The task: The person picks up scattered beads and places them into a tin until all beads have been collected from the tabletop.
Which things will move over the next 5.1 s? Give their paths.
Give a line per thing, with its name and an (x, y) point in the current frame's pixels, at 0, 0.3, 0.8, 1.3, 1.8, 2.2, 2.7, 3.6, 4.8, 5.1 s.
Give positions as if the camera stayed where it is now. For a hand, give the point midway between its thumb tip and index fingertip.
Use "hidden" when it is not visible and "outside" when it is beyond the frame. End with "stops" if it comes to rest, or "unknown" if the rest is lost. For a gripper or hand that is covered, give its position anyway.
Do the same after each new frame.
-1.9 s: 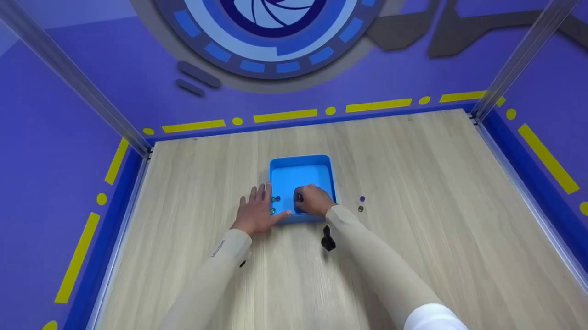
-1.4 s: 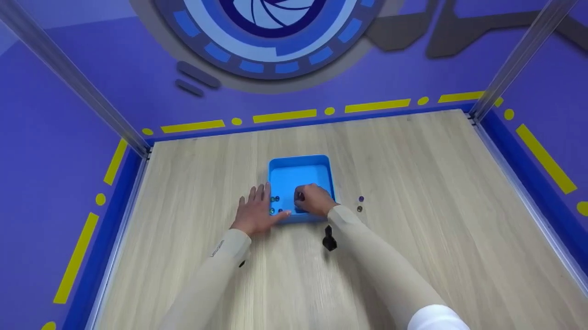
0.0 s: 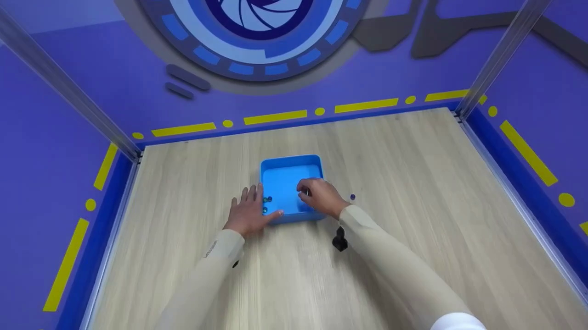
right hand: (301, 196) (304, 195) (310, 192) (317, 190) (324, 188) (330, 187) (337, 184) (339, 192) (335, 207) (334, 208)

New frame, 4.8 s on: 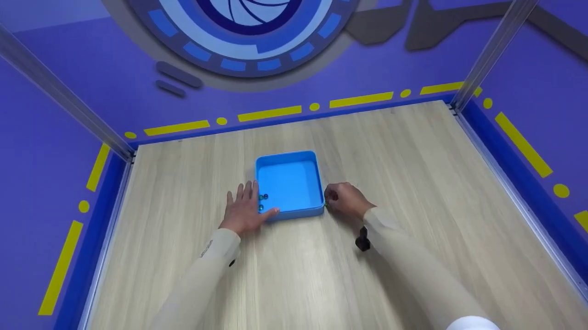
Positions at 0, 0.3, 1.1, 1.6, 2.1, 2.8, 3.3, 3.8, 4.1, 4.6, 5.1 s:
olive green glass bead: hidden hidden hidden hidden (326, 201) (326, 195) (324, 189) (316, 170) stops
right hand: (331, 203) (331, 204) (331, 206) (331, 205) (331, 202) (329, 198) (330, 194) (331, 189) (330, 188) (327, 187) (323, 186)

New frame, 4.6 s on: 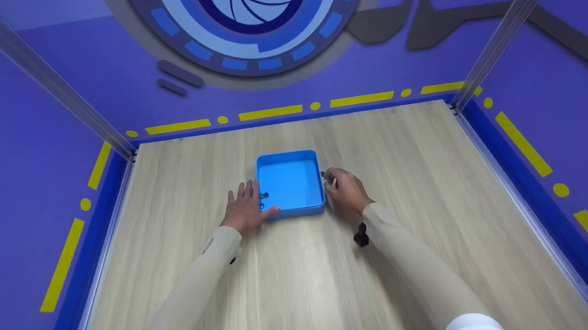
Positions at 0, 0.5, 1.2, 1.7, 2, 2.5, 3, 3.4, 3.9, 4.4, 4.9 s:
right hand: (328, 185) (323, 185) (313, 188) (303, 195) (302, 196) (299, 196) stops

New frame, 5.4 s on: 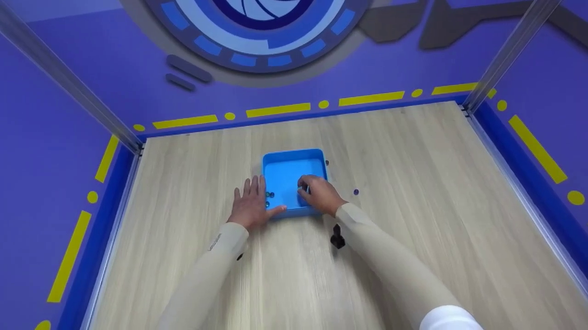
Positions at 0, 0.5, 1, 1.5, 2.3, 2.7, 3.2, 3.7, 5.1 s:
right hand: (301, 193) (296, 193) (292, 196) (289, 198) (298, 188) (309, 181) (320, 176) (330, 175) (334, 172)

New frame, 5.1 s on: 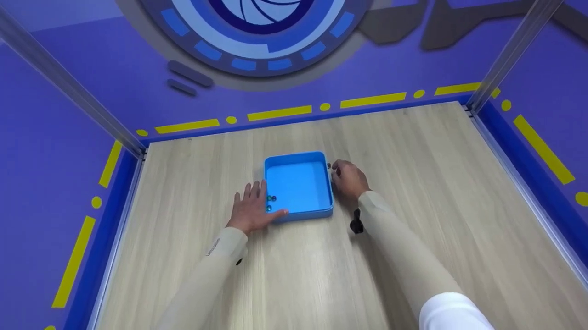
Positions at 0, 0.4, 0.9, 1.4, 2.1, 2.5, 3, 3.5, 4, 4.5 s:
right hand: (335, 175) (335, 171) (332, 169) (331, 171) (334, 173) (334, 173) (335, 170) (336, 166) (334, 164) (333, 161)

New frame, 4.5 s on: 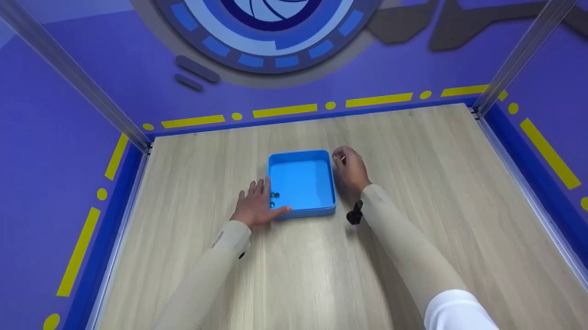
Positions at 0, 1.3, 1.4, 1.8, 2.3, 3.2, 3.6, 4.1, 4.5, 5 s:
olive green glass bead: (334, 157) (326, 153) (325, 153) (321, 154) (316, 157) (309, 163) (307, 166) (303, 173) (301, 177) hidden
right hand: (337, 159) (328, 157) (327, 157) (323, 158) (318, 161) (311, 167) (309, 170) (305, 178) (303, 182) (303, 188)

